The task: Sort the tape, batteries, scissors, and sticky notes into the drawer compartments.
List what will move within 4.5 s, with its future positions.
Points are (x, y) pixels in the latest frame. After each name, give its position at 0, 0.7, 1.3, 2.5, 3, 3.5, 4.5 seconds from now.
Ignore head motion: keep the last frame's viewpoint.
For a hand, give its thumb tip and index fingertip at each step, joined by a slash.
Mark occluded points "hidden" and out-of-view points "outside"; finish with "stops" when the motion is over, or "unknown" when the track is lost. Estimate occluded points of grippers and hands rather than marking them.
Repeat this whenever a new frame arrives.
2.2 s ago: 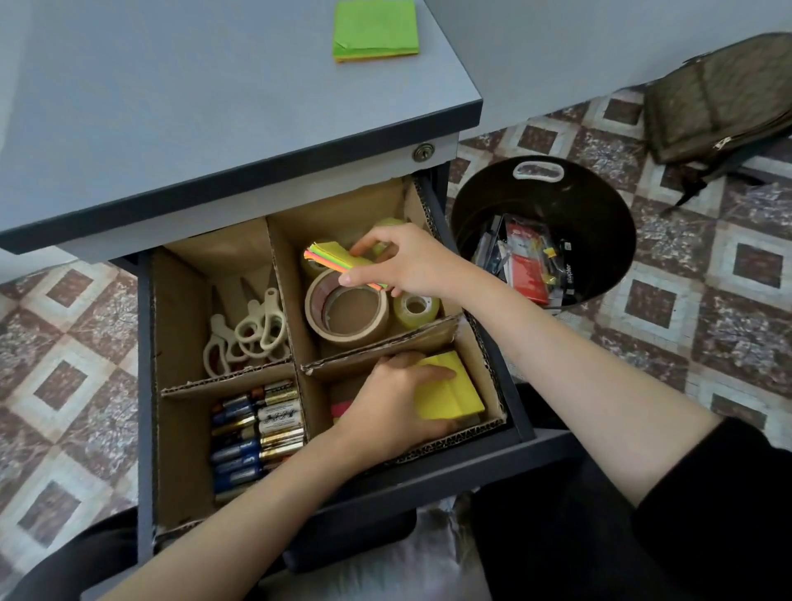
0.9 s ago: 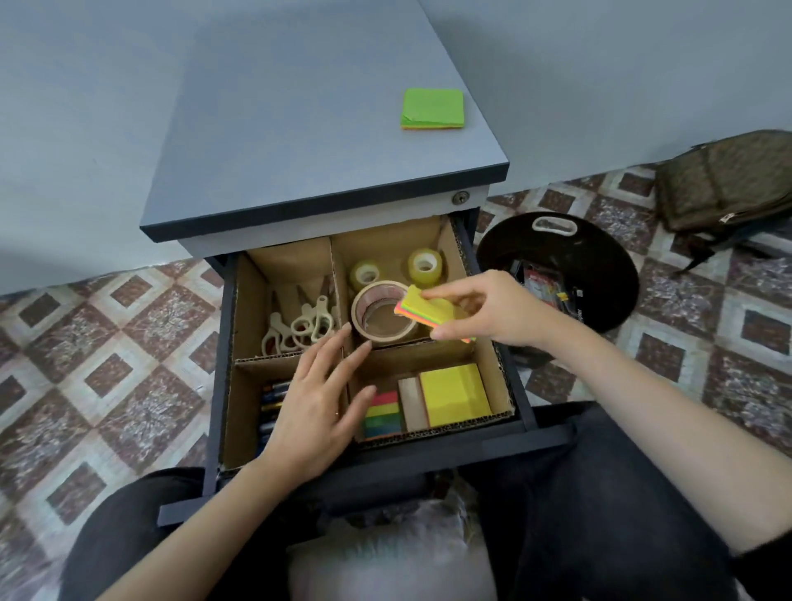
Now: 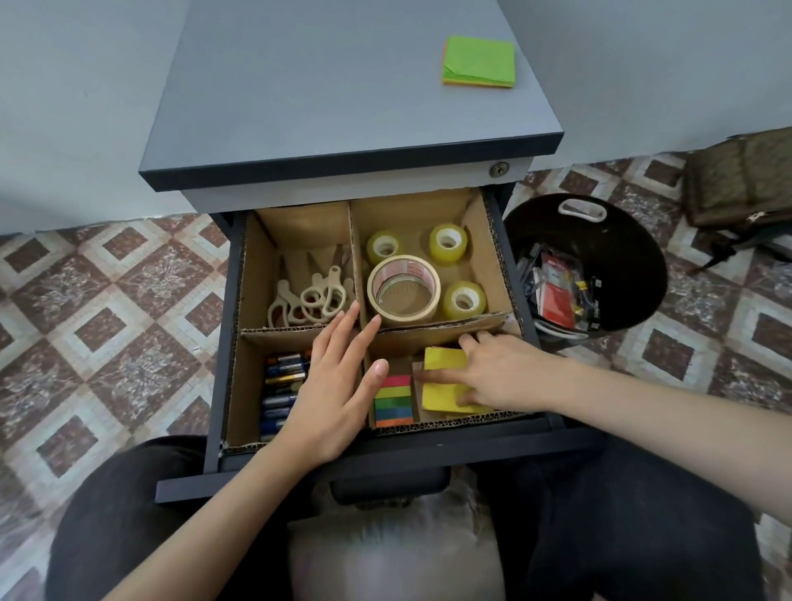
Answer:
yellow-topped multicolor sticky note pad: (448, 379) (463, 392) (461, 391) (501, 382) stops
green sticky note pad: (479, 61) (479, 61) (479, 61) (479, 61) (487, 61) (478, 45) (370, 105)
pink sticky note pad: hidden hidden hidden hidden hidden (490, 84) (468, 86)
left hand: (385, 359)/(382, 311) (385, 359)/(383, 314) (383, 361)/(382, 316) (412, 148)/(416, 150) (478, 92)/(479, 29) (473, 80)/(470, 17) (380, 158)/(370, 82)
right hand: (444, 395)/(402, 363) (477, 365)/(419, 356) (468, 367)/(419, 371) (545, 115)/(532, 126) (583, 98)/(571, 105) (562, 105)/(550, 113) (464, 115)/(465, 32)

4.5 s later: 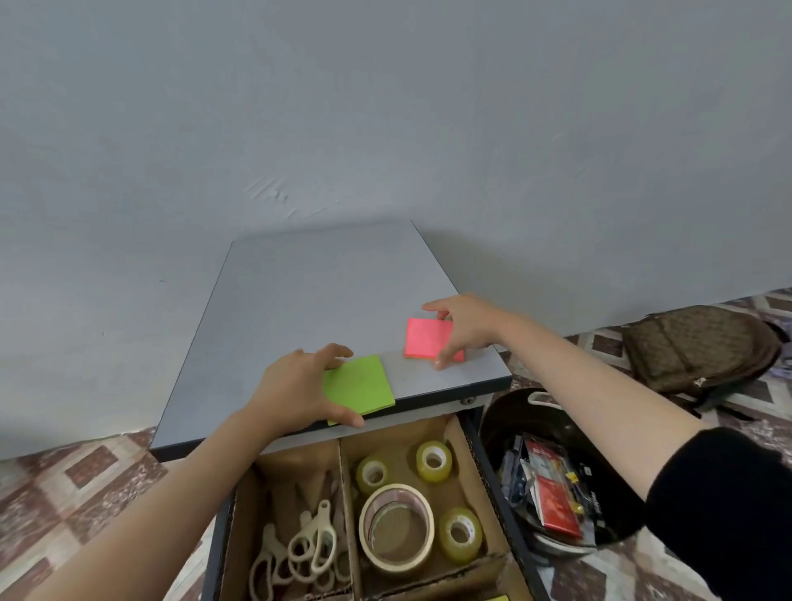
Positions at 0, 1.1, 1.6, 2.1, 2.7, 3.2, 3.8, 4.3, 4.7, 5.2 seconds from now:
green sticky note pad: (359, 387) outside outside outside outside outside hidden hidden hidden hidden
pink sticky note pad: (432, 340) (411, 479) (421, 472) (420, 476) (430, 475) outside outside outside outside outside
left hand: (369, 426)/(356, 348) outside outside outside/(484, 588) outside outside/(385, 562) outside/(402, 568) outside/(404, 566) outside/(407, 571) outside
right hand: (432, 363)/(423, 301) (409, 488)/(404, 452) (419, 482)/(417, 448) (418, 484)/(418, 453) (427, 488)/(425, 454) outside outside outside outside outside

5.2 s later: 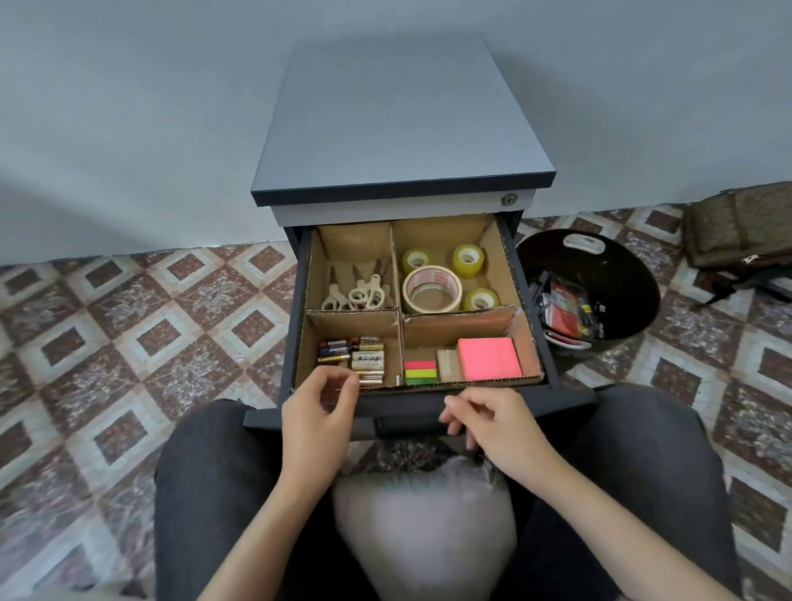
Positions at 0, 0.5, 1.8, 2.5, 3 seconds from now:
gray drawer with cardboard dividers: (402, 315) (402, 317) (389, 275) (395, 243) (394, 226)
left hand: (352, 374)/(359, 376) (393, 425)/(401, 444) (378, 359)/(388, 383) (375, 228)/(382, 240) (368, 204)/(373, 207)
right hand: (443, 394)/(440, 421) (447, 412)/(442, 450) (430, 352)/(424, 377) (413, 220)/(410, 248) (434, 191)/(435, 196)

